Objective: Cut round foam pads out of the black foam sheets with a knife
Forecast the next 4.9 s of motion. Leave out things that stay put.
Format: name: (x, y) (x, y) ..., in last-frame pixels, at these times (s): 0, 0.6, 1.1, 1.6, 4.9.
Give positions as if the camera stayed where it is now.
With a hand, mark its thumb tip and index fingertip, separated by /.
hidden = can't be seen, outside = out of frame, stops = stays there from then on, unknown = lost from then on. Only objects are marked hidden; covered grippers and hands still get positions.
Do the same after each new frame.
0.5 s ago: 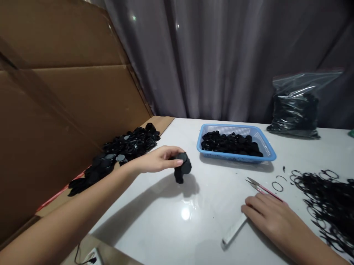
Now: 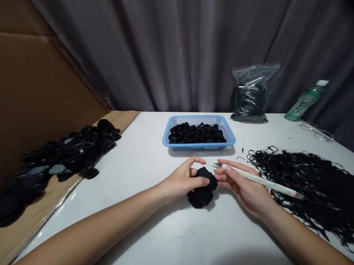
white-handled craft knife: (258, 180) (252, 173) (249, 176) (253, 178) (233, 203)
bunch of black foam sheets: (202, 188) (200, 182) (201, 179) (208, 181) (186, 192)
left hand: (211, 180)/(205, 165) (206, 174)/(199, 155) (203, 169)/(202, 164) (208, 169)/(206, 169) (201, 161)/(198, 170)
right hand: (227, 164)/(218, 160) (220, 169)/(215, 173) (222, 171)/(215, 172) (219, 172)/(214, 173) (209, 205)/(222, 197)

